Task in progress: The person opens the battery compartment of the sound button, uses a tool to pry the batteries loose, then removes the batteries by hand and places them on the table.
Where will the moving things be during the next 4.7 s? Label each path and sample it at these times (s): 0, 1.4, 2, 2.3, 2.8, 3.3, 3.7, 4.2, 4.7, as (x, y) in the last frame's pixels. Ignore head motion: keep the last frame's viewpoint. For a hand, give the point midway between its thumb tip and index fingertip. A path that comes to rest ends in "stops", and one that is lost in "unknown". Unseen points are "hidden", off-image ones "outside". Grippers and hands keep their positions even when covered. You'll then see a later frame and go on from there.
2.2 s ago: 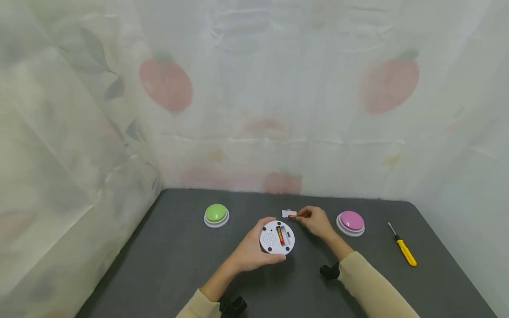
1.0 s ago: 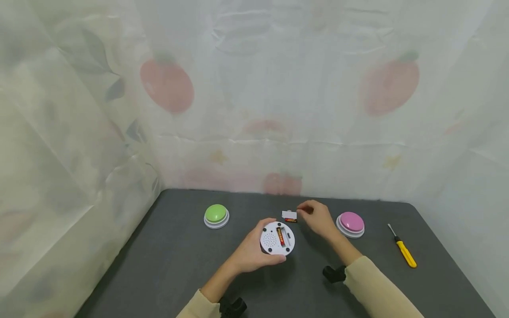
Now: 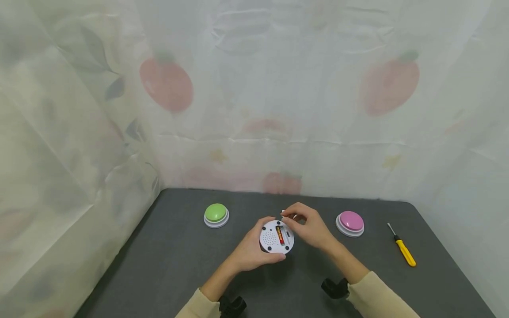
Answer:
round sound button with white underside: (277, 238) (274, 236) (273, 235) (273, 234) (273, 234) (272, 234) (275, 238) (277, 256) (276, 255)
orange and black battery: (280, 235) (282, 235) (284, 235) (288, 230) (296, 217) (295, 218) (296, 223) stops
right hand: (278, 220) (279, 231) (284, 233) (288, 231) (296, 220) (295, 220) (295, 224) (294, 225) (301, 227)

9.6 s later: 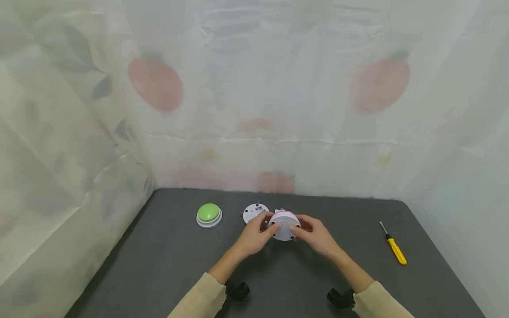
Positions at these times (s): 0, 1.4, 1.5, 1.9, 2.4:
pink sound button with white base: (284, 226) (275, 233) (276, 234) (274, 235) (273, 238)
left hand: (274, 222) (273, 233) (274, 235) (272, 236) (271, 238)
right hand: (285, 225) (277, 231) (277, 233) (276, 230) (271, 230)

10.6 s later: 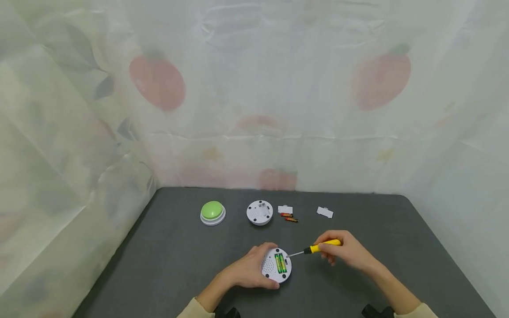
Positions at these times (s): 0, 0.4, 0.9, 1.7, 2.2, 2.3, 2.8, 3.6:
yellow-handled screwdriver: (317, 248) (315, 258) (310, 260) (311, 260) (312, 258) (311, 255) (306, 245) (301, 248)
right hand: (313, 249) (310, 257) (302, 260) (304, 265) (307, 263) (307, 260) (300, 248) (294, 250)

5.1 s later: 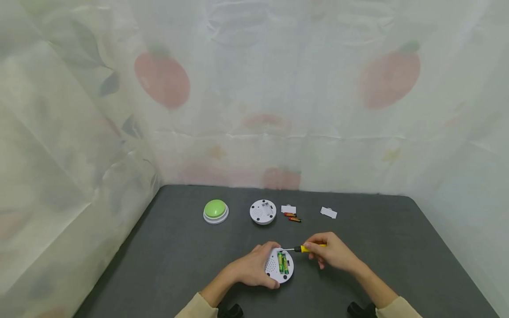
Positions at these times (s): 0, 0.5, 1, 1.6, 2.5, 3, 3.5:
yellow-handled screwdriver: (305, 248) (318, 246) (344, 238) (368, 230) (398, 230) (399, 234) (397, 229)
right hand: (299, 250) (313, 251) (338, 241) (364, 233) (396, 231) (397, 240) (397, 233)

